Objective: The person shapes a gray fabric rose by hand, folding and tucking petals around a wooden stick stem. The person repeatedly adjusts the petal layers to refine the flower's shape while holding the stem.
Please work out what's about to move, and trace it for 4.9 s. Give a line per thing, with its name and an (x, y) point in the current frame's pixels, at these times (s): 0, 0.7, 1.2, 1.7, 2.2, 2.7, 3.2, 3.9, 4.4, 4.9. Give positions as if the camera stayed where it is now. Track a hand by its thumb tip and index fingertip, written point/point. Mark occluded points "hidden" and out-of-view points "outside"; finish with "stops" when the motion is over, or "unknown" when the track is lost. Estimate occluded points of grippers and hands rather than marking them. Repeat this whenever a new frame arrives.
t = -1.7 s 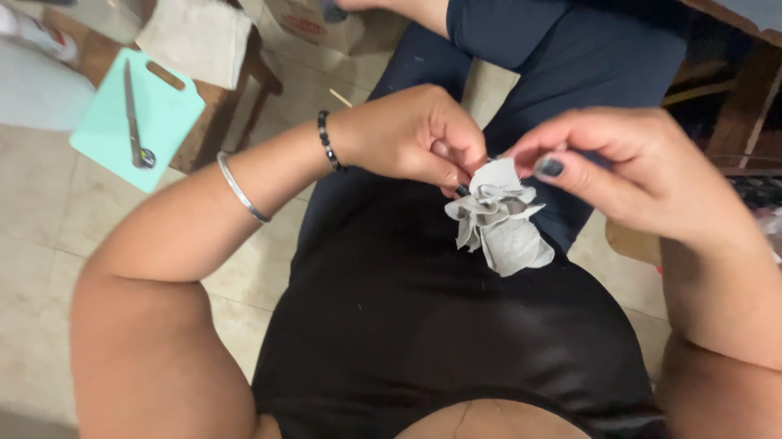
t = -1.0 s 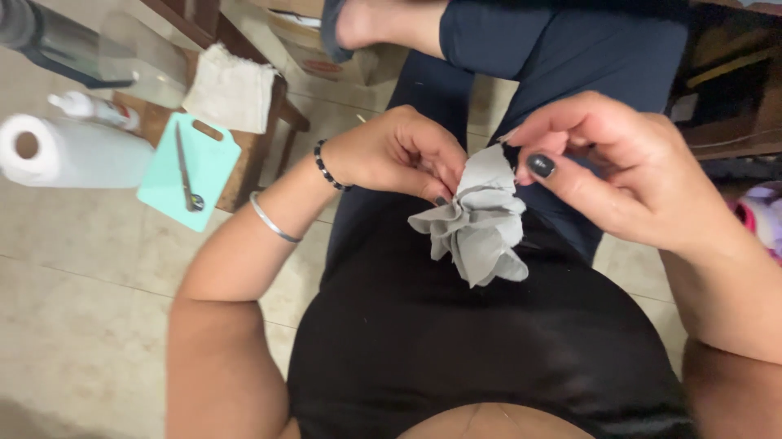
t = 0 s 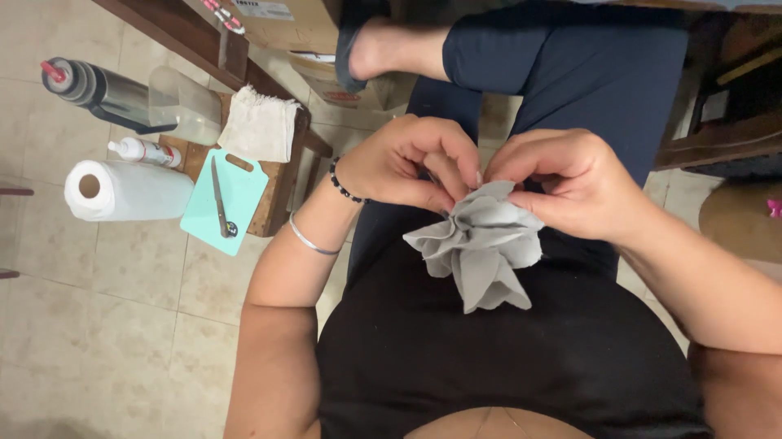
gray fabric rose on a wooden stick: (479, 241) (493, 223) (495, 242) (489, 231) (310, 232) (313, 148) (417, 100) (455, 57) (472, 30) (481, 92)
left hand: (457, 209)/(474, 180) (465, 192)/(479, 173) (466, 206)/(484, 199) (464, 206)/(479, 201) (351, 193)/(379, 187) (319, 143)/(321, 146) (389, 128)/(382, 122) (432, 100)/(438, 72) (451, 83)/(443, 44) (447, 105)/(453, 81)
right hand: (499, 205)/(489, 193) (519, 197)/(509, 192) (506, 207)/(496, 193) (516, 189)/(499, 174) (507, 198)/(490, 183) (485, 173)/(465, 156) (499, 90)/(486, 73) (470, 119)/(483, 118) (467, 88)/(494, 70) (500, 107)/(506, 103)

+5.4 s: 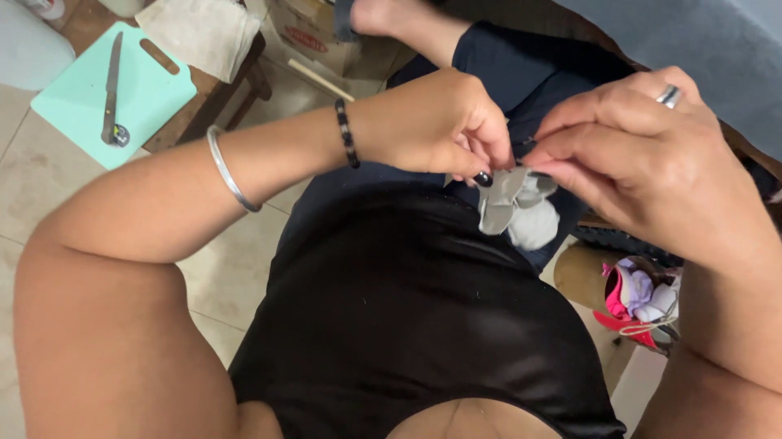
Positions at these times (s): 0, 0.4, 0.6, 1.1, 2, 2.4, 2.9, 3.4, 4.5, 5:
gray fabric rose on a wooden stick: (516, 205) (495, 249) (495, 249) (485, 250) (491, 254) (525, 187) (522, 204) (509, 180) (552, 127) (534, 103)
left hand: (482, 170)/(502, 176) (468, 212)/(494, 216) (471, 213)/(488, 214) (467, 214)/(487, 213) (474, 218)/(498, 206) (491, 165)/(503, 154) (485, 176)/(495, 170) (477, 152)/(485, 147) (509, 133)/(518, 116) (498, 125)/(507, 104)
right hand: (534, 157)/(540, 153) (544, 192)/(524, 186) (557, 195)/(540, 185) (537, 228)/(522, 212) (519, 225)/(519, 211) (585, 177)/(575, 145) (571, 153)/(555, 151) (575, 177)/(578, 187) (595, 154)/(597, 125) (622, 171)/(655, 157)

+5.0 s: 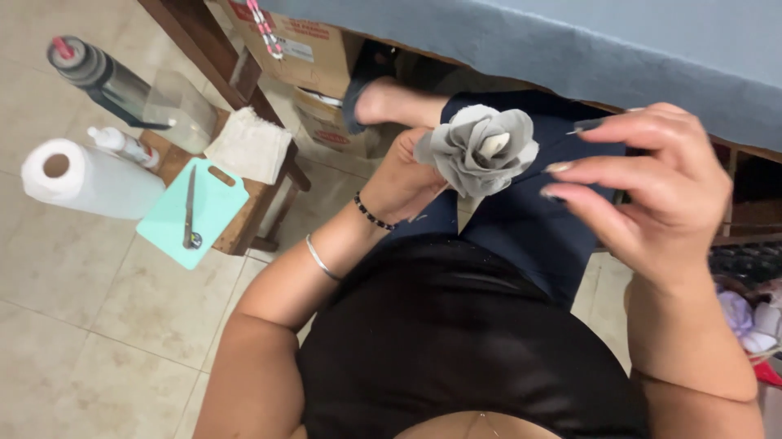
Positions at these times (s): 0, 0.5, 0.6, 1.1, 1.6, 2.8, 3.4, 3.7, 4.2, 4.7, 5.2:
gray fabric rose on a wooden stick: (479, 150) (493, 148) (497, 150) (506, 134) (504, 147) (505, 200) (500, 230) (499, 219) (496, 254) (490, 252) (450, 239)
left hand: (455, 173)/(458, 156) (463, 169)/(469, 161) (470, 177)/(471, 154) (465, 161)/(465, 146) (466, 172)/(464, 151) (475, 217)/(471, 194) (478, 238)/(466, 226) (470, 229)/(458, 217) (467, 243)/(451, 233) (465, 244)/(462, 239) (436, 216)/(436, 215)
right hand: (544, 187)/(563, 171) (541, 154)/(548, 159) (550, 167)/(557, 155) (483, 166)/(502, 165) (519, 177)/(528, 164) (435, 244)/(464, 192) (484, 225)/(483, 194) (496, 273)/(510, 154) (461, 269)/(465, 226) (478, 319)/(482, 192) (553, 219)/(491, 186)

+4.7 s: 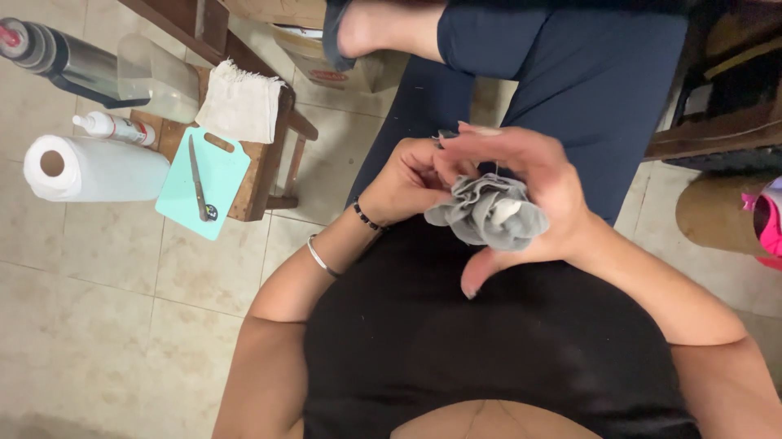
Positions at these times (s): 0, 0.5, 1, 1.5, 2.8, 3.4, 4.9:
gray fabric rose on a wooden stick: (489, 212) (437, 204) (430, 224) (451, 214) outside outside outside
left hand: (460, 203)/(458, 196) (414, 182)/(419, 176) (409, 197)/(419, 189) (432, 187)/(433, 172) (398, 34)/(374, 27) (387, 38)/(366, 27) (394, 46)/(377, 36)
right hand: (477, 295)/(469, 142) (550, 189)/(477, 136) (468, 197)/(453, 182) (452, 164)/(452, 168) (432, 95)/(454, 70) (408, 82)/(440, 51) (434, 13)/(443, 29)

